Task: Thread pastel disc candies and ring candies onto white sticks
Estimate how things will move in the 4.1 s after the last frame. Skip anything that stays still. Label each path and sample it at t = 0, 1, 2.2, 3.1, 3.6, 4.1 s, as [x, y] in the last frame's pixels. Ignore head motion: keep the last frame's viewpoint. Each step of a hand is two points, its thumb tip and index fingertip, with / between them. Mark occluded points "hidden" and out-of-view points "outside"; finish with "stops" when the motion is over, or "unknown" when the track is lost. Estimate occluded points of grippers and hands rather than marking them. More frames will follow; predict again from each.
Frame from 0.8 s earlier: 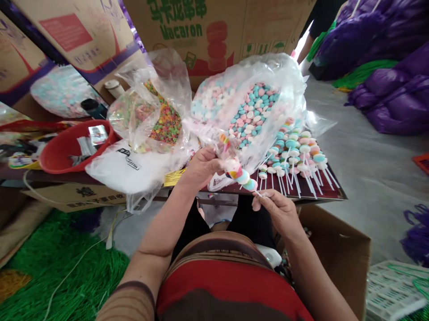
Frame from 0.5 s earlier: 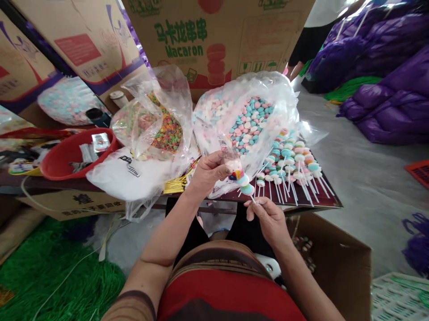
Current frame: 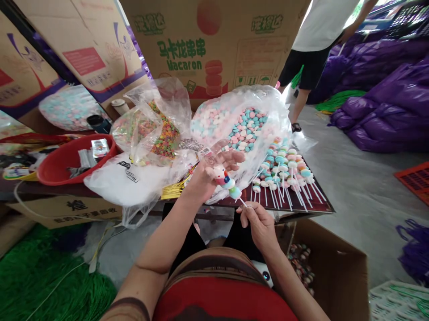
pastel candy skewer on a white stick: [229, 185] [229, 181] [224, 181] [218, 195] [220, 192] [220, 191]
clear printed candy wrapper sleeve: [205, 158] [208, 155] [206, 155] [203, 167] [209, 163] [199, 168]
left hand: [215, 171]/[230, 158] [233, 163]/[229, 174] [230, 182]/[235, 181] [216, 177]/[227, 175] [221, 171]/[224, 176] [210, 161]/[212, 160]
right hand: [246, 206]/[239, 210] [239, 202]/[236, 199] [236, 200]/[230, 208] [230, 212]/[229, 223] [227, 208]/[223, 210] [230, 206]/[227, 203]

